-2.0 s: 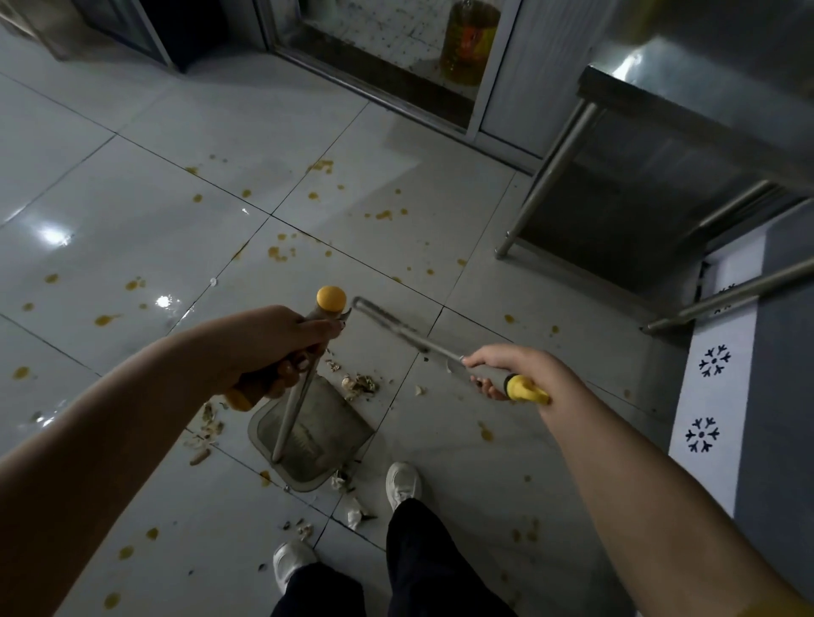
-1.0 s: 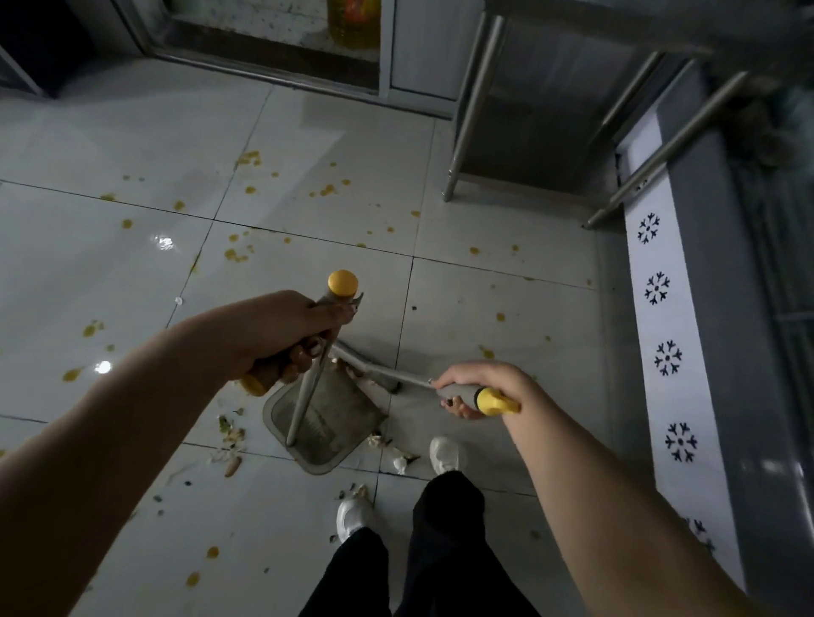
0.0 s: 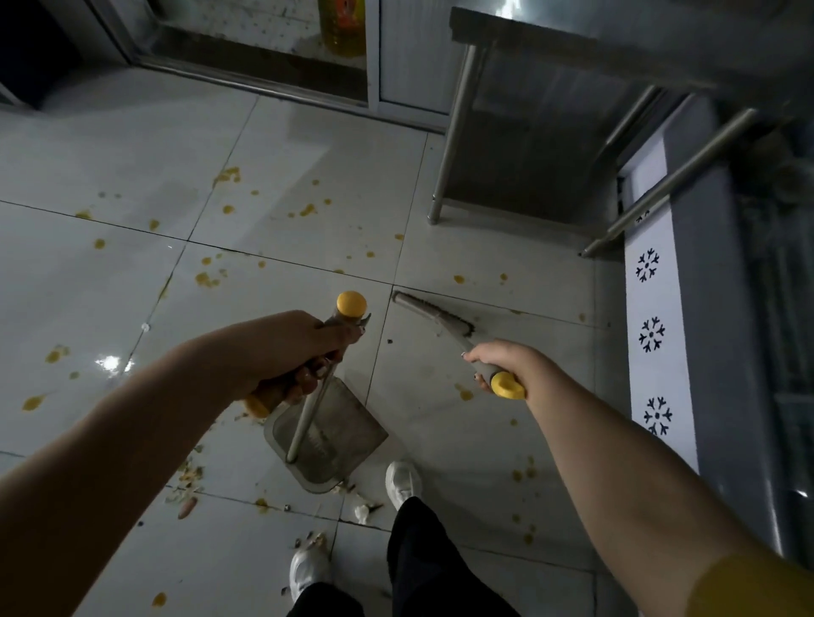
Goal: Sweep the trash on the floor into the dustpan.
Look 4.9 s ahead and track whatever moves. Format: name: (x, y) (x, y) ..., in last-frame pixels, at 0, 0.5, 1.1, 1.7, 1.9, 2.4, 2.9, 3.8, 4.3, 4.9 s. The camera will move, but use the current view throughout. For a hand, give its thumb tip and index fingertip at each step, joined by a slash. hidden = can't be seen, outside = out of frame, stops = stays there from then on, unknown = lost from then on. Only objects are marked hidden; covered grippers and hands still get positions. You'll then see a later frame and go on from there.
gray long-handled dustpan: (324, 430) (383, 378) (339, 411) outside outside outside outside outside outside outside
gray broom with yellow tip: (463, 343) (445, 356) (447, 333) (321, 504) (329, 541) (467, 586) outside outside outside outside
crumpled white paper scrap: (362, 513) (362, 513) (362, 513) (362, 513) (362, 513) (362, 513) (362, 513) (362, 513) (362, 513) (317, 517)
left hand: (363, 329)/(338, 361) (416, 296)/(395, 322) (373, 308)/(350, 338) (199, 490)/(166, 528) (178, 587)/outside outside outside outside outside outside
right hand: (464, 359)/(468, 361) (445, 378)/(449, 386) (451, 352)/(459, 359) (325, 520)/(333, 541) (345, 549)/(347, 580) (468, 616)/outside outside outside outside outside

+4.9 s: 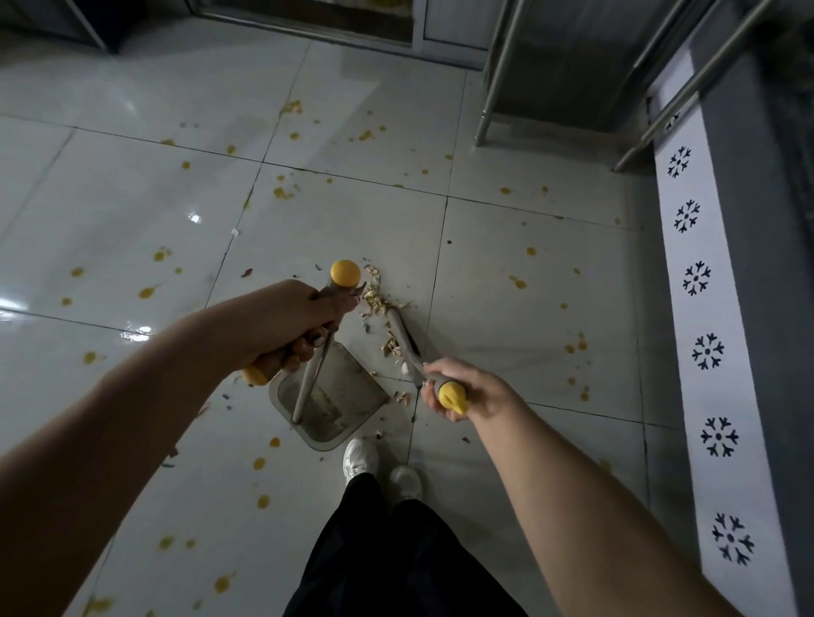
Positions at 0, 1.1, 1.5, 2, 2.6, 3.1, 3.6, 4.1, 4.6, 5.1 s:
gray long-handled dustpan: (326, 394) (95, 398) (89, 336) (167, 249) (187, 231) (200, 257) (171, 319) (114, 399) (83, 516) outside
gray broom with yellow tip: (421, 366) (318, 338) (337, 280) (350, 249) (343, 233) (339, 275) (394, 304) (308, 356) (391, 434) (273, 514)
pile of food scraps: (383, 324) (311, 331) (322, 318) (322, 318) (322, 318) (302, 300) (203, 276) (247, 342) (267, 380) (267, 380)
crumpled white paper scrap: (406, 369) (354, 369) (358, 357) (358, 357) (358, 357) (358, 357) (358, 357) (310, 370) (280, 408) (280, 408)
left hand: (357, 298)/(336, 331) (126, 286)/(118, 325) (129, 234)/(108, 273) (187, 175)/(170, 209) (205, 161)/(184, 188) (221, 179)/(198, 207) (192, 228)/(166, 257) (141, 282)/(113, 314) (97, 384)/(62, 427) (18, 504)/outside
right hand: (424, 370)/(428, 380) (327, 335)/(337, 345) (345, 286)/(352, 298) (349, 260)/(357, 263) (355, 242)/(360, 245) (351, 279)/(360, 288) (393, 321)/(398, 323) (321, 364)/(324, 381) (393, 433)/(394, 442) (264, 524)/(264, 532)

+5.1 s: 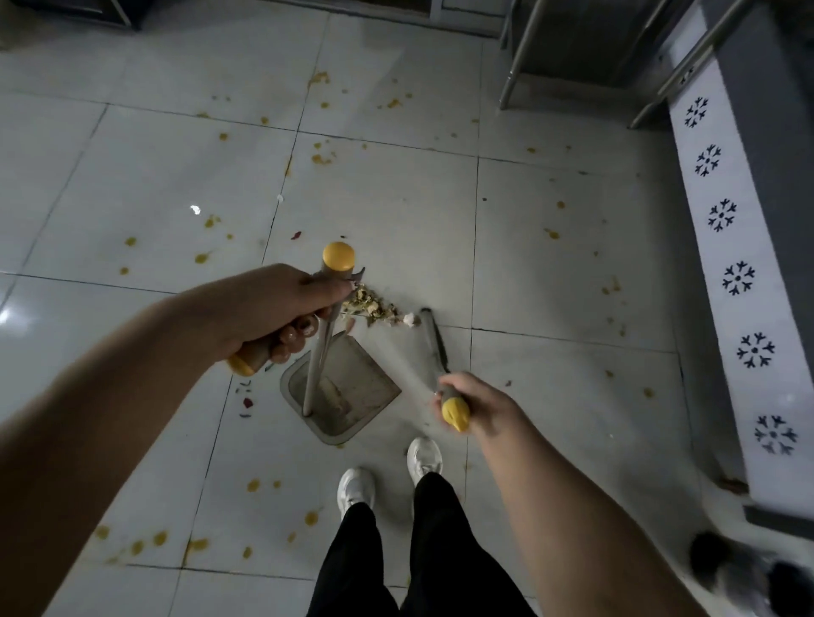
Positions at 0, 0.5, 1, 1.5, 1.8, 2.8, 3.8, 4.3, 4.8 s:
gray long-handled dustpan: (337, 388) (324, 457) (376, 471) (362, 496) (357, 502) (286, 525) (248, 542) (230, 563) outside
gray broom with yellow tip: (441, 375) (488, 391) (494, 430) (464, 402) (484, 433) (443, 437) (445, 476) (387, 464) (393, 475)
left hand: (355, 284)/(330, 319) (360, 344)/(328, 376) (401, 369)/(372, 399) (399, 385)/(368, 417) (400, 396)/(365, 428) (330, 398)/(290, 436) (310, 413)/(267, 449) (291, 442)/(250, 481) (243, 499)/(208, 545)
right hand: (433, 384)/(437, 389) (498, 401)/(497, 419) (487, 445)/(492, 450) (475, 406)/(477, 425) (478, 447)/(478, 454) (436, 440)/(434, 450) (442, 471)/(431, 482) (369, 460)/(360, 466) (403, 466)/(397, 495)

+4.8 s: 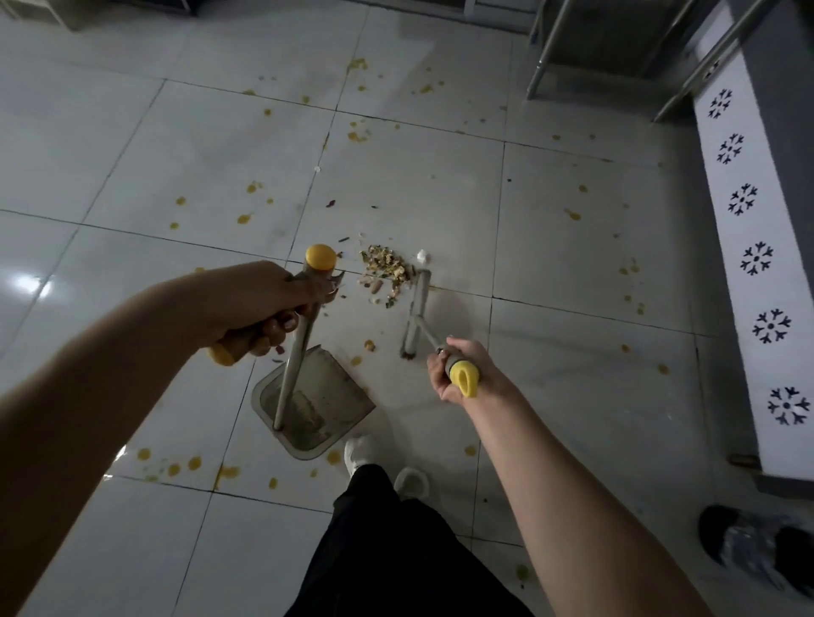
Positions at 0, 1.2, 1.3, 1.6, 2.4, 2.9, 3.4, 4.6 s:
gray long-handled dustpan: (310, 402) outside outside outside (103, 270) (171, 233) (178, 173) (188, 13)
gray broom with yellow tip: (435, 342) (177, 354) (170, 356) (216, 317) (274, 243) (361, 211) (331, 166) (321, 90)
left hand: (336, 286)/(308, 320) outside outside outside (140, 188)/(122, 223) (197, 155)/(175, 185) (201, 90)/(174, 113) outside
right hand: (442, 340)/(439, 353) (191, 343)/(197, 353) (187, 340)/(192, 351) (230, 305)/(234, 314) (288, 231)/(293, 239) (372, 200)/(374, 208) (350, 161)/(348, 169) (332, 88)/(331, 92)

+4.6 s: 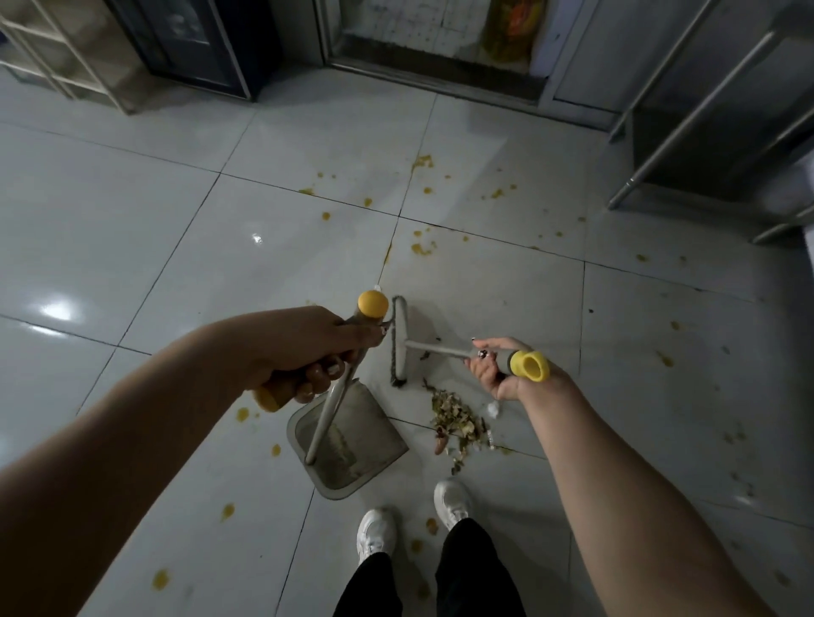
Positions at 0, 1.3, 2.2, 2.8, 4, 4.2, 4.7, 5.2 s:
gray long-handled dustpan: (345, 438) (382, 395) (471, 381) (521, 319) (427, 392) (425, 405) (479, 394) (509, 412)
gray broom with yellow tip: (452, 351) (493, 383) (554, 300) (564, 304) (474, 341) (503, 365) (558, 347) (565, 372)
left hand: (388, 333)/(346, 360) (451, 324)/(404, 338) (517, 306)/(481, 322) (545, 283)/(512, 301) (453, 313)/(421, 340) (465, 321)/(430, 343) (517, 324)/(479, 345) (528, 342)/(493, 362)
right hand: (466, 347)/(468, 361) (514, 387)/(515, 392) (562, 309)/(564, 320) (565, 331)/(571, 335) (487, 361)/(498, 354) (522, 392)/(532, 390) (566, 369)/(568, 374) (574, 396)/(584, 400)

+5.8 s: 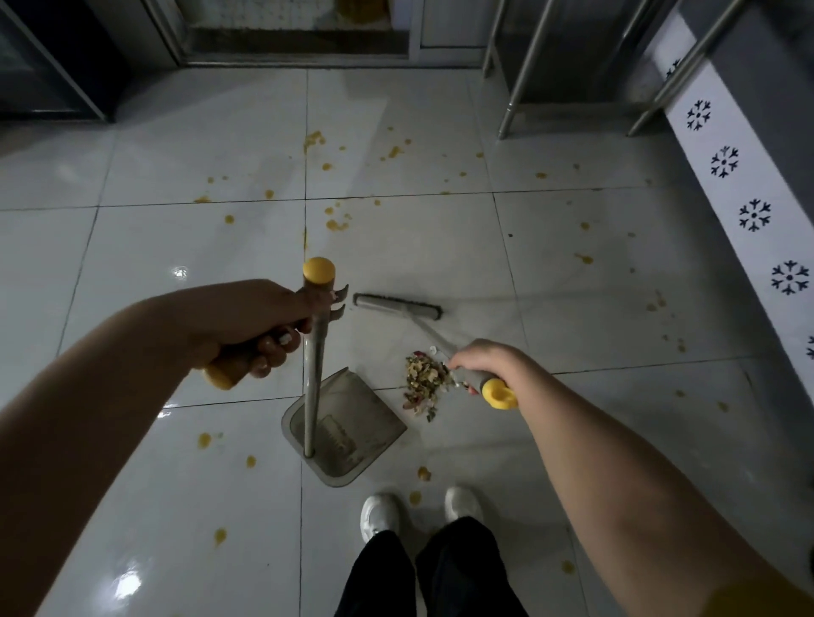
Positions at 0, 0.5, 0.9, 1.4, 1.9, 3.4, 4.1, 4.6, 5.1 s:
gray long-handled dustpan: (341, 426) (342, 406) (348, 416) (330, 461) (313, 505) (458, 472) (432, 452) (438, 476) (431, 499)
gray broom with yellow tip: (440, 343) (440, 360) (488, 359) (460, 396) (512, 412) (535, 375) (500, 394) (476, 458) (527, 434)
pile of food scraps: (426, 380) (426, 380) (426, 380) (426, 380) (426, 380) (426, 380) (426, 380) (401, 420) (384, 434)
crumpled white paper scrap: (448, 357) (448, 357) (448, 357) (448, 357) (448, 357) (448, 357) (448, 357) (448, 446) (459, 493)
left hand: (336, 298)/(300, 332) (355, 304)/(316, 335) (386, 323)/(339, 352) (388, 363)/(334, 388) (372, 398)/(324, 424) (467, 366)/(435, 403) (463, 351)/(426, 392) (477, 361)/(440, 394) (467, 380)/(428, 416)
right hand: (447, 368)/(460, 370) (480, 394)/(495, 392) (523, 396)/(536, 398) (470, 428)/(487, 429) (521, 446)/(527, 461) (543, 397)/(552, 405) (512, 425)/(516, 429) (481, 479)/(493, 491) (546, 428)/(572, 449)

